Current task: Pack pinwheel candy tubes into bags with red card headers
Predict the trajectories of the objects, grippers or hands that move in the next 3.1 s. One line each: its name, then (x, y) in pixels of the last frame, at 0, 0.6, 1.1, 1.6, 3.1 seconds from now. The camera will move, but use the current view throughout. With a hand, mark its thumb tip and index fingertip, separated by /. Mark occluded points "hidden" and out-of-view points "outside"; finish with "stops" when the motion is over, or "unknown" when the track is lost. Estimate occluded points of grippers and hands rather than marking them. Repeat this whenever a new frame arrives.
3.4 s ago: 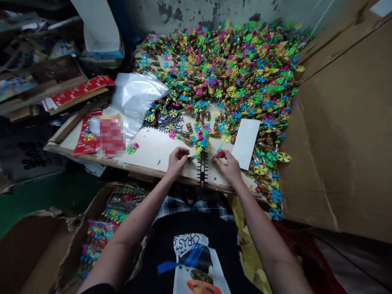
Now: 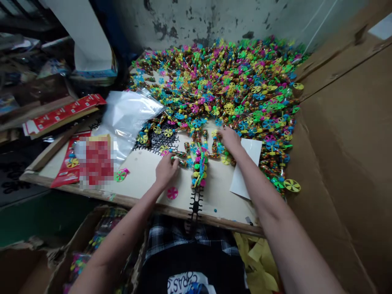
green-capped pinwheel candy tube: (178, 159) (175, 162) (171, 166) (177, 175) (193, 190)
gold pinwheel candy tube: hidden hidden hidden (221, 133) (207, 193)
left hand: (177, 159)/(177, 156) (186, 159)/(184, 160) (179, 172)/(174, 168) (183, 184)/(181, 176) (194, 197)/(194, 192)
right hand: (221, 136)/(216, 136) (217, 141)/(210, 139) (219, 136)/(213, 131) (220, 138)/(219, 135) (205, 196)/(205, 198)

